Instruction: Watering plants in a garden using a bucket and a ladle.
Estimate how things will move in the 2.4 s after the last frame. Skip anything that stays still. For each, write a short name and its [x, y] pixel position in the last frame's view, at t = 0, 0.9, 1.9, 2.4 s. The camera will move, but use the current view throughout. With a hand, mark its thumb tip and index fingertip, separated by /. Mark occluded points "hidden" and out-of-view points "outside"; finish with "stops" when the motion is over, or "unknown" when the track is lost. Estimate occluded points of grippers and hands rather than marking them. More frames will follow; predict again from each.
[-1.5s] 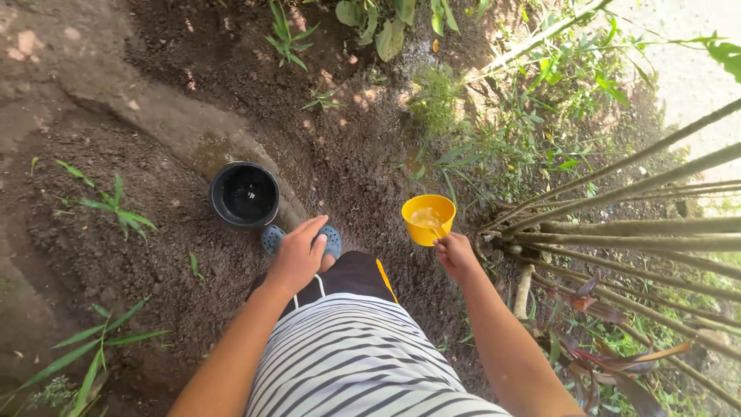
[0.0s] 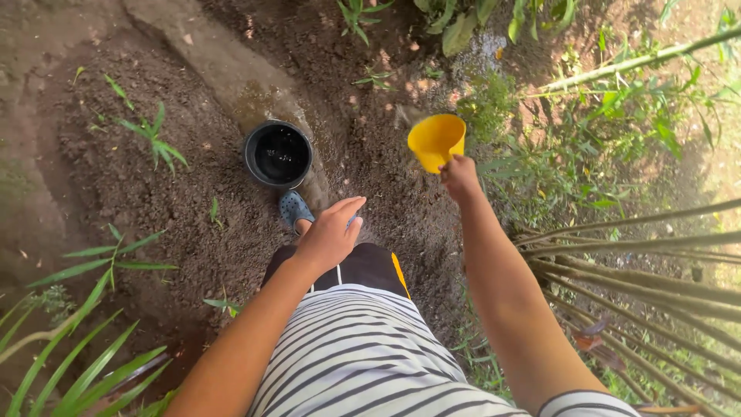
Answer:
yellow plastic ladle: [437, 141] [447, 193] [434, 189] [408, 140]
left hand: [359, 220]/[362, 200] [358, 222]/[360, 203] [347, 222]/[350, 204] [333, 199]/[334, 183]
right hand: [446, 165]/[442, 162] [452, 201]/[451, 204] [443, 200]/[439, 195] [413, 161]/[410, 162]

